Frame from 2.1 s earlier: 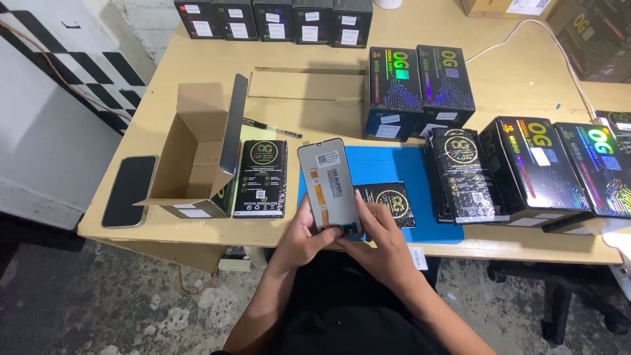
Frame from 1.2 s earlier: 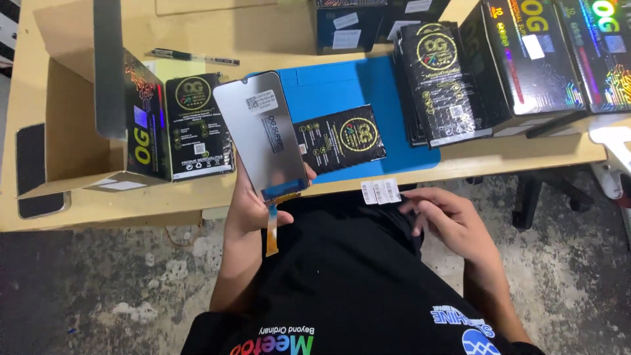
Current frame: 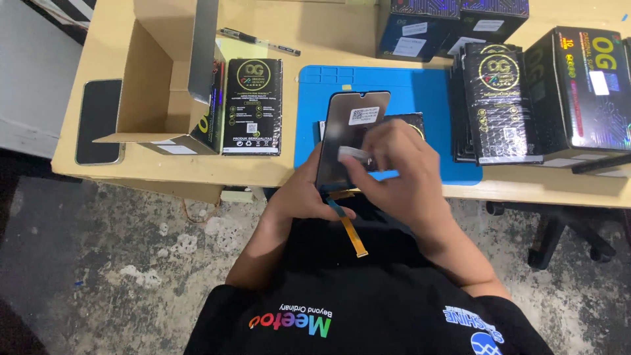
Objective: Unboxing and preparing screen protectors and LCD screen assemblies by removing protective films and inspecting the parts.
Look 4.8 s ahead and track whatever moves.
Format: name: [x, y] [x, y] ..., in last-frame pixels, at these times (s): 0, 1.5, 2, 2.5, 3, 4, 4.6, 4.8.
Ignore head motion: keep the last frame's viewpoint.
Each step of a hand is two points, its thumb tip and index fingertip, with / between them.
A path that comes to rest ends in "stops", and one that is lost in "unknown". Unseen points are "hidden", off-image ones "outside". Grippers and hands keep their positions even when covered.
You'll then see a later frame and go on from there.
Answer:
LCD screen assembly with orange flex cable: [350, 138] [337, 138] [337, 140] [339, 139] [337, 136] [345, 138] [422, 115] [435, 121]
white barcode sticker: [353, 155] [326, 143] [326, 143] [328, 142] [328, 139] [335, 142] hidden hidden
left hand: [354, 220]/[348, 142] [359, 219]/[344, 140] [359, 220]/[345, 143] [357, 218]/[342, 139] [357, 214]/[340, 135] [360, 212]/[346, 138] [398, 149]/[403, 101] [405, 176]/[410, 105]

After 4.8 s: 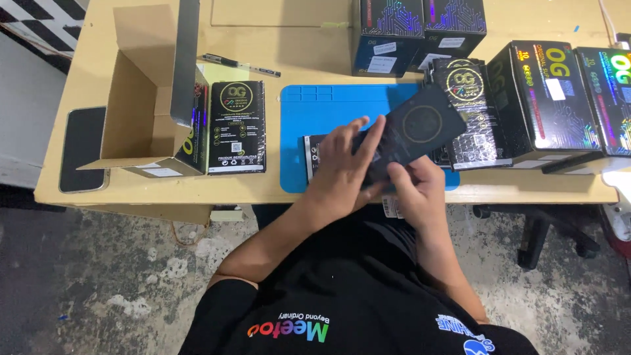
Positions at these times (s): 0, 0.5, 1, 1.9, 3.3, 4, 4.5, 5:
LCD screen assembly with orange flex cable: [409, 131] [441, 146] [469, 157] [463, 153] [401, 162] hidden hidden hidden
black OG bubble sleeve: [312, 158] [340, 151] [338, 157] [342, 164] [338, 162] [303, 128] [423, 117] [475, 112]
left hand: [387, 184]/[383, 119] [342, 188]/[328, 123] [335, 184]/[331, 133] [330, 180]/[343, 143] [341, 188]/[332, 139] [328, 177]/[270, 105] [432, 185]/[379, 85] [447, 177]/[448, 122]
right hand: [397, 163]/[392, 166] [426, 174]/[421, 158] [436, 175]/[434, 166] [443, 177]/[451, 159] [409, 206]/[418, 162] [390, 210]/[388, 164] [418, 183]/[458, 160] [468, 180]/[500, 143]

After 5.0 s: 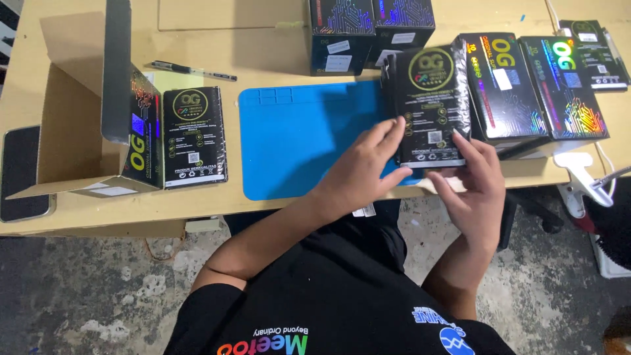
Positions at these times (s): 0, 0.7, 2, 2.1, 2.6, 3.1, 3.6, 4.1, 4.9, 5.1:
black OG bubble sleeve: [432, 106] [425, 96] [417, 99] stops
black OG bubble sleeve: [194, 136] [194, 136] [214, 139] [227, 136] [319, 164] [323, 173] [324, 176] [333, 184] [300, 135] [316, 159]
left hand: [412, 172]/[408, 118] [403, 180]/[416, 136] [238, 164]/[195, 128] [241, 165]/[209, 126] [303, 193]/[316, 165] [305, 199]/[317, 177] [306, 201]/[320, 170] [306, 202]/[322, 176] [296, 171]/[276, 119] [308, 185]/[309, 147]
right hand: [432, 174]/[459, 135] [437, 150]/[461, 122] [374, 181]/[367, 187] [374, 180]/[367, 186] [374, 172]/[374, 169] [382, 173]/[378, 176] [372, 175]/[361, 175] [375, 190]/[370, 186] [455, 172]/[445, 166] [454, 167]/[442, 163]

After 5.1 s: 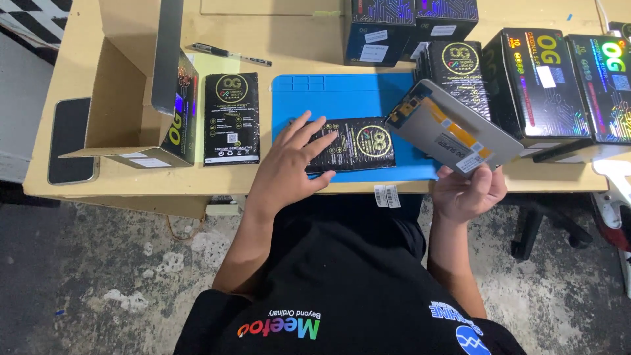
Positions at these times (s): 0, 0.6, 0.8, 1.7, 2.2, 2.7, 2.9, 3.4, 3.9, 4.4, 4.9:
black OG bubble sleeve: [347, 145] [324, 112] [335, 127] [359, 111] stops
LCD screen assembly with orange flex cable: [454, 131] [442, 132] [440, 133] [425, 154] [405, 174] [348, 119] [341, 114] [322, 106] [336, 111] [338, 113] [340, 116]
left hand: [334, 173]/[338, 135] [328, 147]/[307, 124] [330, 171]/[332, 147] [332, 186]/[338, 155] [369, 189]/[403, 162] [331, 182]/[331, 109] [337, 182]/[328, 105] [336, 168]/[311, 99] [341, 176]/[322, 103] [335, 182]/[325, 107] [333, 185]/[326, 108]
right hand: [485, 164]/[472, 159] [477, 160]/[465, 154] [477, 161]/[464, 154] [466, 168]/[453, 171] [451, 166]/[437, 174] [434, 162]/[422, 181] [426, 169]/[424, 192] [375, 192]/[351, 170] [379, 196]/[355, 172] stops

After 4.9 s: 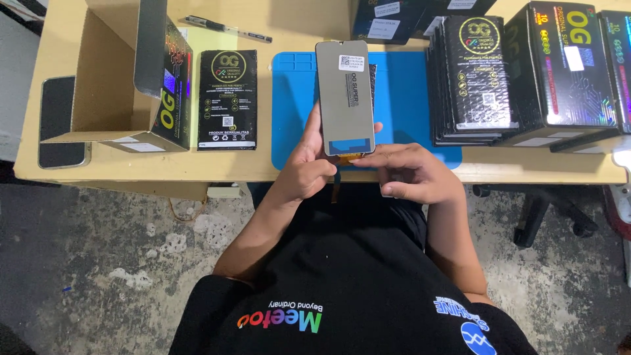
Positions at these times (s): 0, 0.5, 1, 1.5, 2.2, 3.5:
LCD screen assembly with orange flex cable: [345, 99] [347, 97] [340, 94] [342, 85] [311, 79] [360, 94]
left hand: [336, 174]/[330, 89] [335, 171]/[330, 89] [335, 167]/[325, 86] [348, 158]/[325, 81] [332, 144]/[305, 79] [345, 149]/[338, 92]
right hand: [381, 188]/[360, 162] [380, 187]/[357, 160] [377, 189]/[353, 160] [379, 190]/[355, 169] [377, 198]/[365, 172] [347, 160]/[343, 137]

